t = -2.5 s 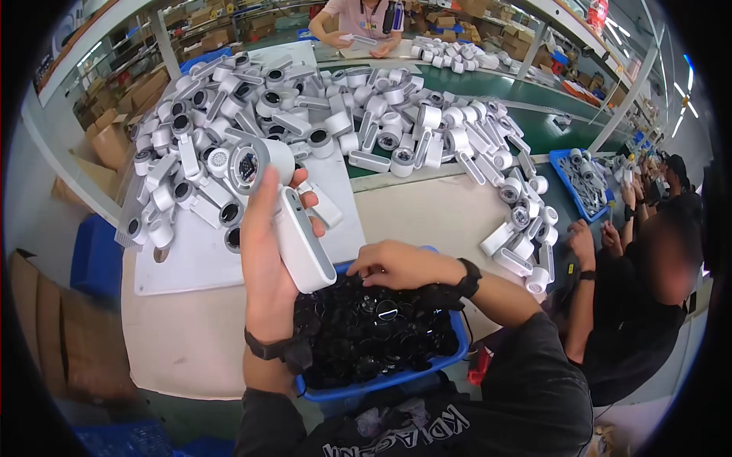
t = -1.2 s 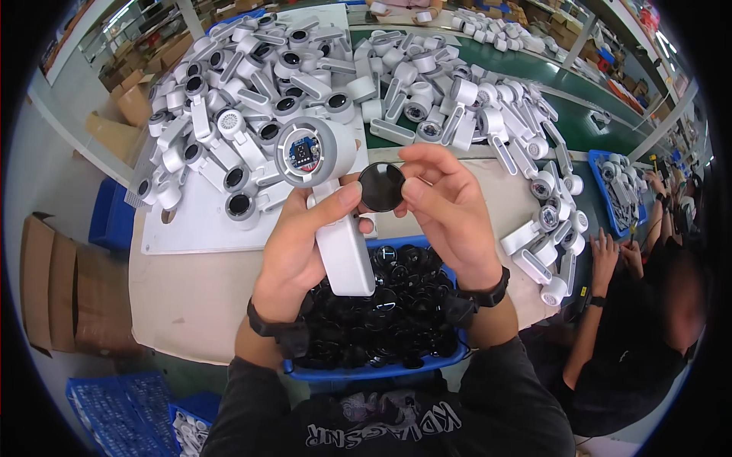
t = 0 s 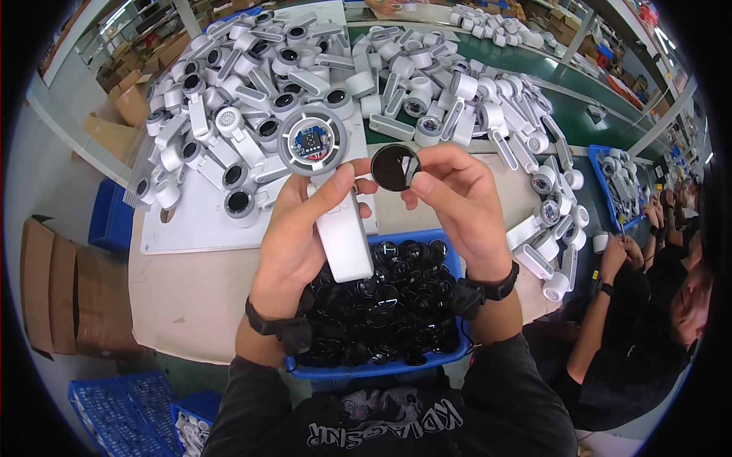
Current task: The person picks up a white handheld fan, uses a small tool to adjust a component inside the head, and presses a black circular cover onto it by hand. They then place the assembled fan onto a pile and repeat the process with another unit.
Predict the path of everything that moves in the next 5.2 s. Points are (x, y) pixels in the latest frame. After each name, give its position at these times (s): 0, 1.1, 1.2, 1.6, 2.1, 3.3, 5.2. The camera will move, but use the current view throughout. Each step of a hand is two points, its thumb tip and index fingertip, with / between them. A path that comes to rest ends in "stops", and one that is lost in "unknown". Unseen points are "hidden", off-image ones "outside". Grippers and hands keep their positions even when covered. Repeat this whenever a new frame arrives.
white handheld fan: (329, 197) (326, 201) (326, 201) (324, 212) (299, 209) (334, 217) (374, 193)
black round cover: (395, 168) (391, 179) (392, 185) (389, 211) (536, 339) (457, 305) (390, 191)
left hand: (348, 173)/(346, 153) (359, 187)/(348, 161) (358, 187)/(352, 162) (349, 187)/(356, 167) (293, 167)/(308, 151) (340, 182)/(357, 161) (338, 161)/(350, 126)
right hand: (418, 183)/(410, 159) (416, 191)/(407, 169) (418, 200)/(411, 182) (398, 248)/(416, 216) (545, 337)/(542, 327) (464, 310)/(464, 299) (410, 203)/(418, 181)

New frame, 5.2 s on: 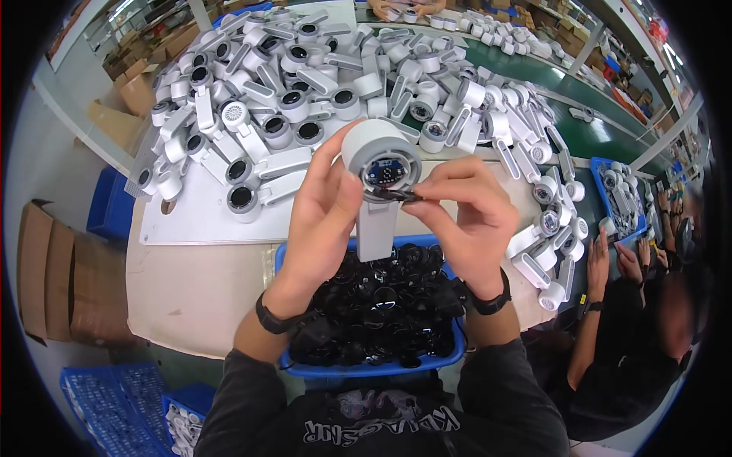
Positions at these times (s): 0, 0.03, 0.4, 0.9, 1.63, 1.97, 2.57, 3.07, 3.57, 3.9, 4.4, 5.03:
white handheld fan: (379, 197) (378, 194) (382, 176) (376, 193) (409, 227) (410, 218) (428, 231) (419, 219) (413, 224) (425, 267) (351, 190) (400, 118)
black round cover: (396, 195) (393, 197) (402, 208) (386, 234) (360, 253) (362, 242) (382, 255) (372, 236) (362, 240) (369, 287) (297, 145) (363, 92)
left hand: (346, 163)/(357, 129) (351, 170)/(357, 127) (386, 220)/(347, 119) (391, 265)/(337, 130) (314, 267)/(320, 180) (322, 250)/(328, 173) (333, 281)/(335, 174) (354, 245)/(336, 163) (379, 260)/(324, 162) (382, 309)/(350, 194) (293, 170)/(280, 106) (330, 169)/(333, 130)
right hand: (414, 208)/(424, 188) (413, 209)/(422, 188) (418, 206)/(429, 193) (402, 228)/(426, 210) (385, 277)/(390, 178) (385, 262)/(401, 173) (372, 276)/(409, 152) (370, 259)/(401, 146) (378, 248)/(379, 168) (384, 297)/(393, 213) (402, 240)/(387, 227) (459, 130)/(459, 159)

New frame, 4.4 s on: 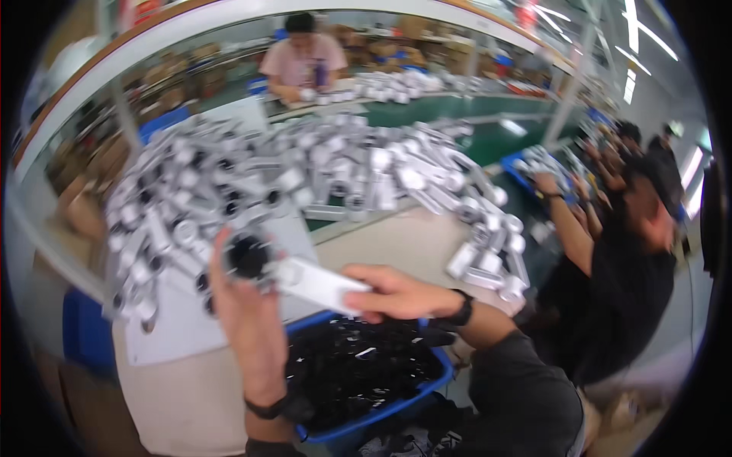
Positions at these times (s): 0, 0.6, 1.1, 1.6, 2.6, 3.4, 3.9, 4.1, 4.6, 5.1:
white handheld fan: (295, 278) (313, 210) (453, 213) (414, 176) (287, 74) (214, 156) (174, 156) (175, 166) hidden hidden
black round cover: (247, 257) (279, 198) (410, 212) (365, 178) (228, 87) (200, 142) hidden hidden hidden hidden
left hand: (253, 276)/(225, 231) (275, 268)/(268, 238) (279, 272)/(269, 245) (224, 259)/(227, 234) (235, 264)/(244, 245) (248, 259)/(254, 239) (228, 270)/(237, 247) (220, 271)/(230, 247) (228, 266)/(240, 245) (254, 263)/(260, 244)
right hand: (346, 301)/(333, 296) (359, 203)/(368, 224) (498, 198)/(488, 209) unknown

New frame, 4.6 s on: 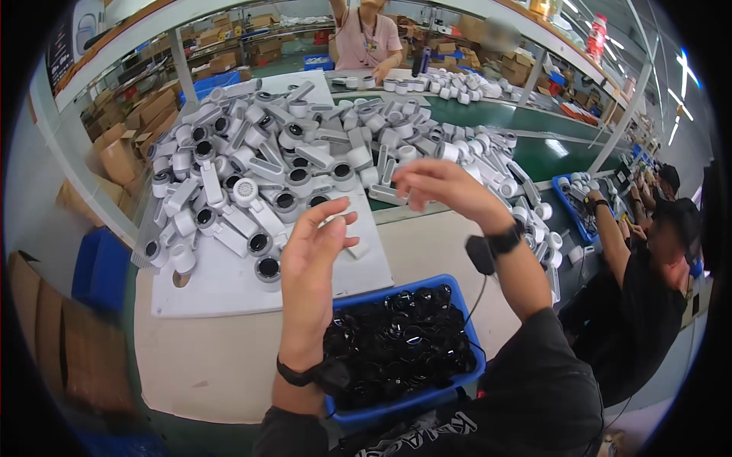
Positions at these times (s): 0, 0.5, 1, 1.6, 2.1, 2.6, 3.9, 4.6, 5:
white handheld fan: (528, 289) (528, 289) (530, 276) (498, 241) (402, 234) (400, 234) (362, 239) stops
left hand: (337, 221)/(345, 204) (360, 224)/(363, 207) (386, 239)/(389, 220) (427, 256)/(409, 223) (383, 228)/(336, 197) (359, 216)/(351, 204) (310, 217)/(344, 209) (315, 216)/(347, 209) (316, 217)/(350, 209)
right hand: (411, 181)/(396, 181) (512, 292)/(523, 266) (511, 281)/(522, 255) (517, 206)/(521, 192) (441, 233)/(437, 202) (410, 259)/(405, 216) (401, 266)/(387, 239) (410, 243)/(400, 221) (404, 271)/(396, 249)

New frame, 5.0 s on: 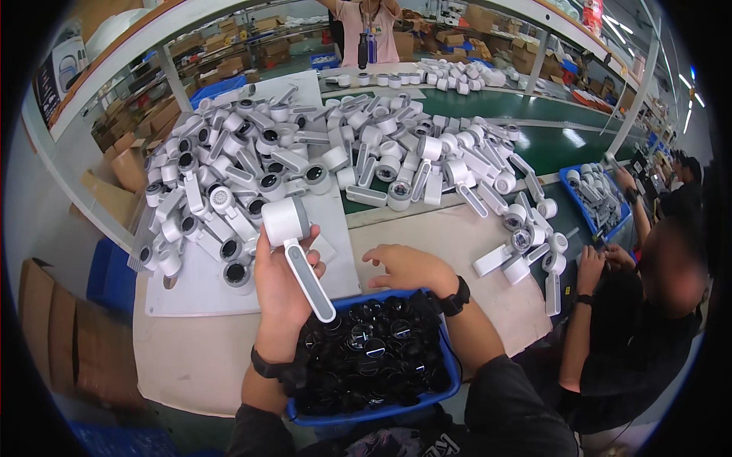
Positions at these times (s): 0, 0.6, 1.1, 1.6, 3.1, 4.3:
white handheld fan: (295, 254) (304, 250) (307, 259) (309, 259) (320, 272) (324, 274)
black round cover: hidden hidden hidden hidden (353, 257) (361, 243)
left hand: (261, 226)/(296, 217) (258, 225)/(294, 213) (263, 226)/(302, 218) (268, 223)/(306, 222) (323, 244)/(330, 235) (343, 252)/(333, 223)
right hand: (372, 279)/(365, 255) (369, 331)/(366, 308) (368, 328)/(363, 310) (380, 324)/(369, 310) (360, 277)/(345, 237) (383, 238)/(374, 210)

